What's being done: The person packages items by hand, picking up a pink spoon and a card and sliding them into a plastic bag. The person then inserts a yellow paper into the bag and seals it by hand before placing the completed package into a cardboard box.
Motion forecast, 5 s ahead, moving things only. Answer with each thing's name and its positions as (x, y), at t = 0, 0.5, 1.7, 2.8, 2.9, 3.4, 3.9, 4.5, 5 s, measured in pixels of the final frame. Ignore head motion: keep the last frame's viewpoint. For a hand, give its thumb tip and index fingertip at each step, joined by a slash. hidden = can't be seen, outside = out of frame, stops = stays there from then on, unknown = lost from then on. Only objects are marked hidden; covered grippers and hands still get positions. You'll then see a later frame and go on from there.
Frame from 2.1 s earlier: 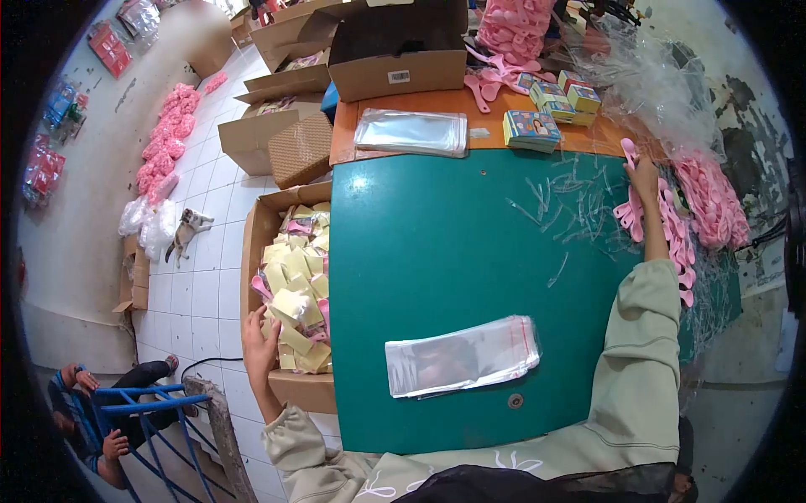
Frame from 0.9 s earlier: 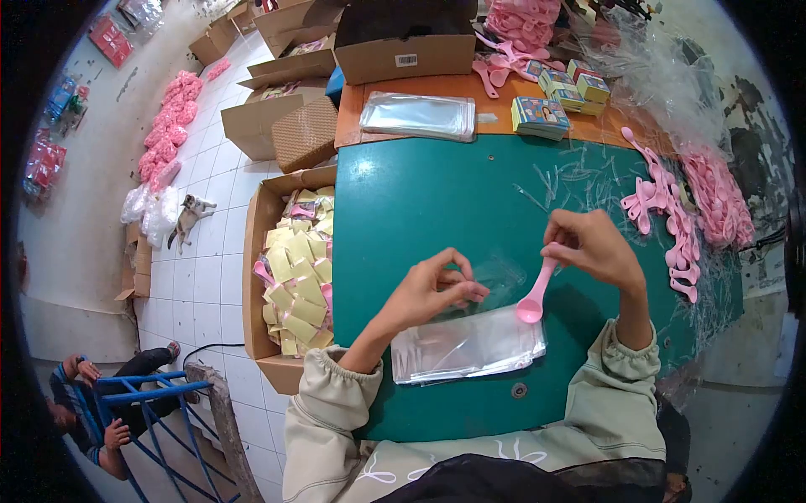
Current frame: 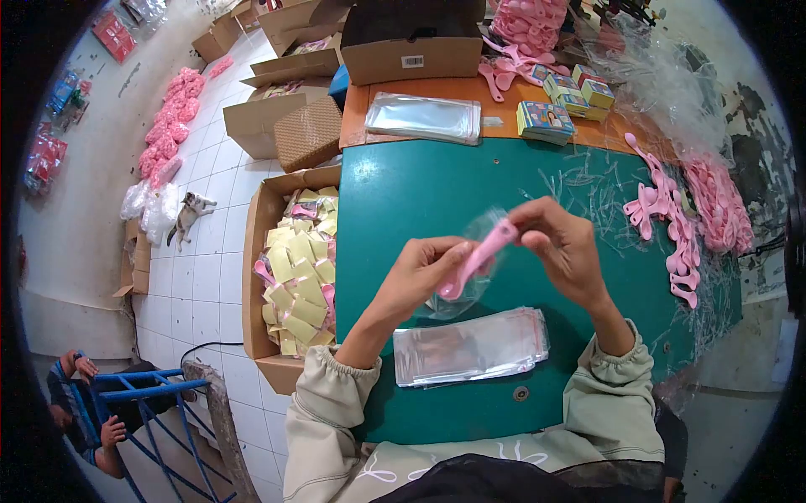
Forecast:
pink plastic spoon: (477, 260) (447, 274) (466, 294) (467, 246) (467, 248) (463, 237) (462, 243) (460, 250) (473, 242)
clear plastic bag: (469, 267) (455, 263) (484, 277) (489, 232) (482, 235) (448, 222) (448, 220) (451, 232) (461, 238)
picture card with yellow back: (547, 117) (542, 116) (488, 267) (463, 223) (463, 225) (445, 202) (446, 205) (447, 212) (454, 211)
left hand: (468, 245)/(482, 253) (442, 246)/(465, 241) (479, 268)/(476, 221) (433, 233)/(420, 195) (433, 230)/(413, 191) (439, 256)/(425, 222) (439, 261)/(428, 227) (439, 264)/(449, 249) (439, 265)/(449, 249)
right hand: (519, 238)/(515, 226) (555, 112)/(569, 119) (485, 282)/(504, 262) (511, 244)/(500, 240) (506, 243)/(498, 244) (474, 274)/(468, 251) (455, 283)/(457, 275) (631, 180)/(627, 172) (488, 253)/(486, 239)

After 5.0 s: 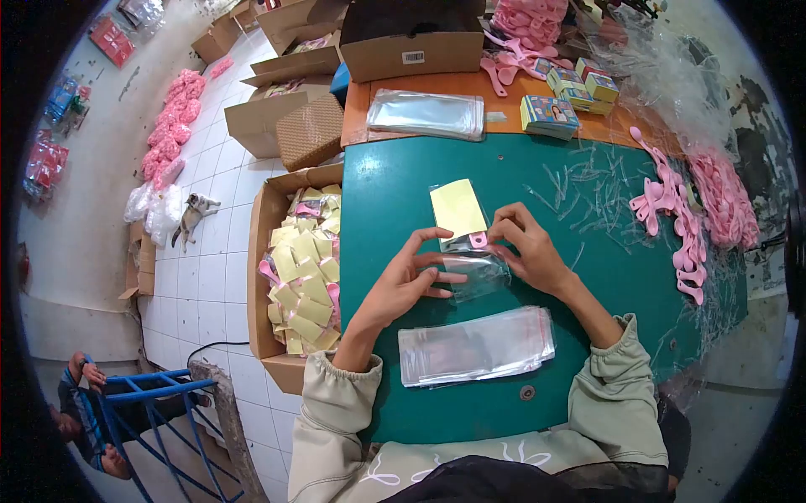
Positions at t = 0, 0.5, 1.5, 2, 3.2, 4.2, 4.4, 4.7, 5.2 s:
pink plastic spoon: (479, 240) (476, 245) (354, 265) hidden hidden hidden hidden hidden hidden
clear plastic bag: (466, 236) (457, 218) (338, 231) hidden hidden hidden hidden hidden hidden
picture card with yellow back: (458, 209) (456, 210) (336, 227) hidden hidden hidden hidden hidden hidden
pink plastic spoon: hidden hidden hidden hidden (651, 174) (495, 265) (482, 261) (441, 236) (418, 220)
left hand: (444, 265)/(454, 248) (450, 261)/(443, 255) (326, 271)/(315, 243) (304, 273)/(290, 253) (465, 298)/(459, 271) (477, 265)/(481, 262) (465, 259)/(472, 259) (425, 237)/(437, 239) (400, 224)/(415, 224)
right hand: (493, 251)/(492, 237) (487, 241)/(487, 241) (609, 207)/(606, 200) (644, 179)/(652, 176) (649, 160)/(657, 170) (514, 249)/(525, 223) (496, 279)/(486, 263) (501, 259)/(491, 248) (643, 150)/(639, 146)

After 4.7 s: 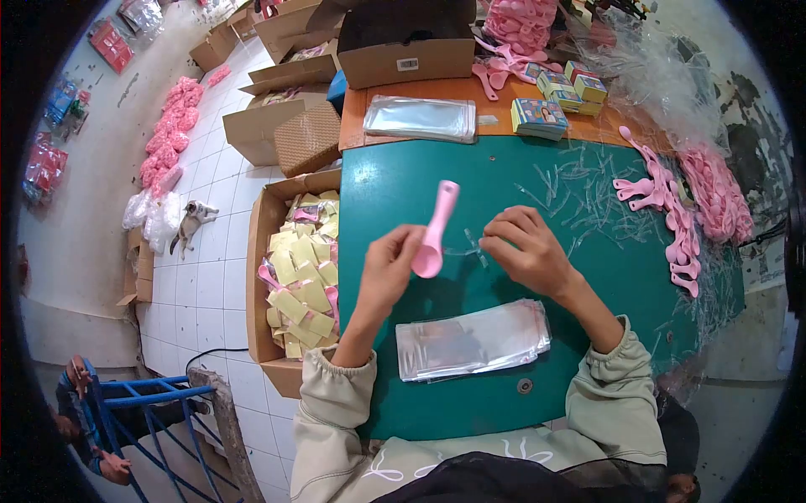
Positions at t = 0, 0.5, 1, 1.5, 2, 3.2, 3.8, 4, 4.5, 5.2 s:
pink plastic spoon: (436, 231) (413, 217) (433, 223) (528, 250) (535, 291) (470, 248) (446, 264) (441, 268) (446, 269) (454, 270)
clear plastic bag: hidden hidden hidden hidden (475, 338) (464, 260) (457, 249) (455, 248) (467, 260) (465, 244)
picture card with yellow back: hidden hidden (539, 112) (539, 112) (539, 112) (539, 112) (536, 113) (538, 103) (498, 250) (518, 187)
left hand: (420, 233)/(432, 235) (396, 220)/(411, 221) (427, 232)/(430, 228) (503, 277)/(495, 255) (498, 304)/(489, 298) (469, 234)/(484, 244) (455, 217)/(475, 219) (450, 214)/(472, 223) (467, 240)/(477, 240) (461, 221)/(479, 233)
right hand: (494, 253)/(484, 242) (631, 146)/(627, 143) (642, 135)/(644, 133) (542, 230)/(534, 214) (543, 263)/(544, 258) (522, 242)/(503, 214) (555, 102)/(565, 107) (550, 99)/(554, 107) (525, 228)/(524, 225) (553, 174)/(550, 168)

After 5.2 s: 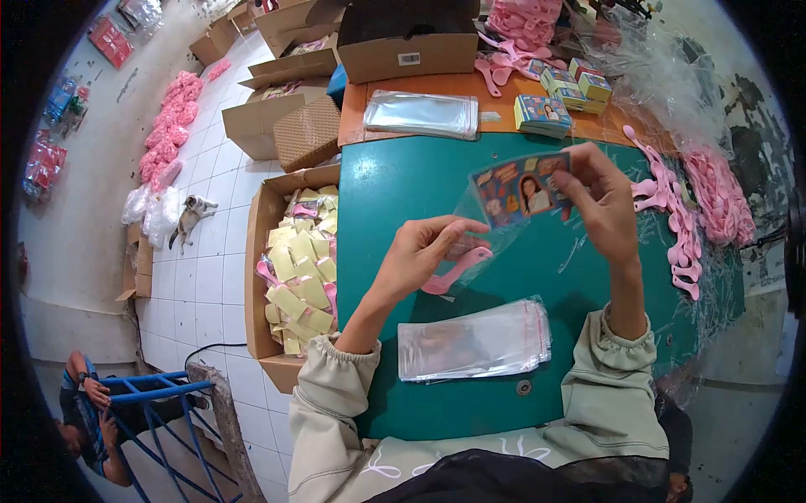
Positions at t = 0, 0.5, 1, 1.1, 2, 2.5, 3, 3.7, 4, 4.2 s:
pink plastic spoon: (455, 272) (473, 285) (469, 244) (479, 238) (475, 234) hidden hidden (473, 236) (482, 233) (483, 237)
clear plastic bag: (466, 245) (475, 272) (489, 230) (493, 226) (461, 239) (459, 218) (459, 217) (460, 227) (470, 232) (464, 213)
picture card with yellow back: (523, 189) (494, 261) (484, 222) (480, 219) (454, 204) (458, 197) (458, 201) (458, 201) (463, 202) (463, 205)
left hand: (463, 221)/(481, 233) (494, 254)/(492, 226) (449, 242)/(438, 189) (449, 238)/(441, 189) (456, 236)/(434, 201) (443, 254)/(429, 224) (447, 255)/(436, 227) (447, 255)/(455, 246) (445, 258)/(449, 246) (452, 259)/(448, 252)
right hand: (558, 176)/(556, 168) (511, 257)/(511, 244) (515, 225)/(530, 225) (510, 220)/(522, 219) (479, 231)/(478, 200) (469, 278)/(468, 260) (459, 281)/(460, 273) (512, 251)/(501, 221) (493, 250)/(493, 239) (497, 248)/(498, 238)

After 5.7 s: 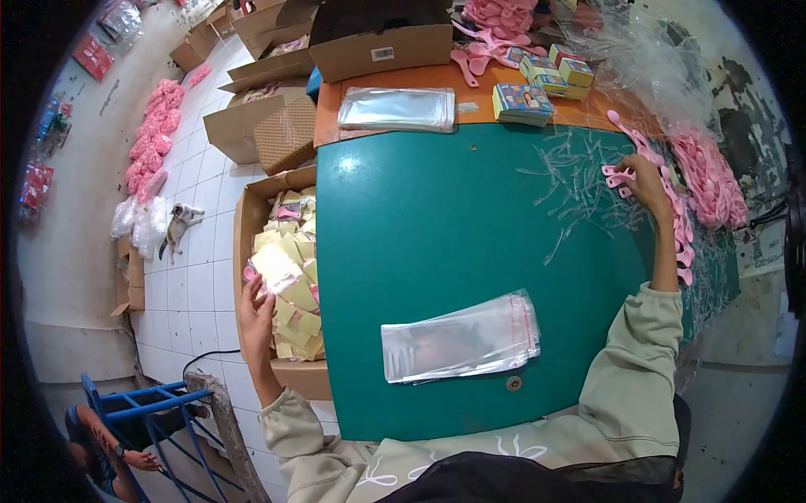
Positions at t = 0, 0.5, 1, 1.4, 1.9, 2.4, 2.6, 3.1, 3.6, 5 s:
pink plastic spoon: (622, 179) (648, 145) (572, 235) (524, 291) (515, 221) (500, 244) (491, 254) (433, 273) (431, 262) (474, 254)
clear plastic bag: hidden hidden (464, 331) (467, 299) (464, 271) (457, 266) (466, 258) (457, 237) (448, 242) (488, 239)
picture card with yellow back: (523, 99) (523, 99) (523, 99) (523, 99) (523, 99) (523, 99) (523, 99) (518, 99) (490, 187) (466, 236)
left hand: (272, 294)/(262, 275) (350, 269)/(352, 253) (489, 315)/(485, 297) (479, 294)/(474, 284) (457, 263)/(454, 245) (462, 258)/(471, 252) (463, 253)/(479, 258) (430, 218)/(456, 221) (432, 222)/(451, 236) (429, 270)/(432, 216)
right hand: (624, 177)/(619, 170) (666, 139)/(661, 137) (591, 222)/(577, 208) (530, 281)/(524, 265) (538, 200)/(552, 179) (518, 221)/(536, 200) (517, 227)/(522, 211) (529, 87)/(544, 94) (530, 168)/(527, 164) (497, 234)/(504, 228)

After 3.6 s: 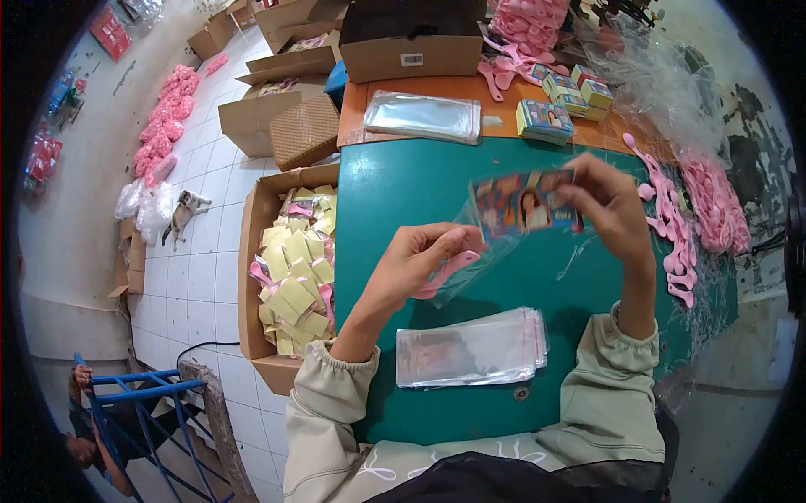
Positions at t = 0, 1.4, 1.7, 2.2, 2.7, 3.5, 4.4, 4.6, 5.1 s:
pink plastic spoon: (447, 270) (490, 265) (484, 260) (475, 253) (466, 246) (476, 244) (476, 255) (472, 258) (266, 274)
clear plastic bag: (466, 251) (504, 252) (464, 220) (448, 223) (448, 226) (455, 228) (450, 228) (447, 230) (289, 274)
picture card with yellow back: (525, 204) (489, 248) (462, 199) (447, 208) (448, 212) (452, 214) (448, 223) (446, 226) (291, 273)
left hand: (462, 233)/(477, 247) (453, 279)/(458, 226) (438, 243)/(428, 221) (440, 264)/(422, 228) (434, 267)/(418, 222) (436, 268)/(443, 257) (447, 271)/(437, 253) (442, 272)/(437, 237) (269, 298)/(254, 280)
right hand: (560, 188)/(557, 184) (520, 248)/(526, 243) (490, 258)/(486, 225) (455, 287)/(458, 273) (462, 311)/(466, 300) (488, 260)/(489, 252) (481, 246)/(479, 228) (485, 249)/(478, 236) (648, 205)/(647, 195)

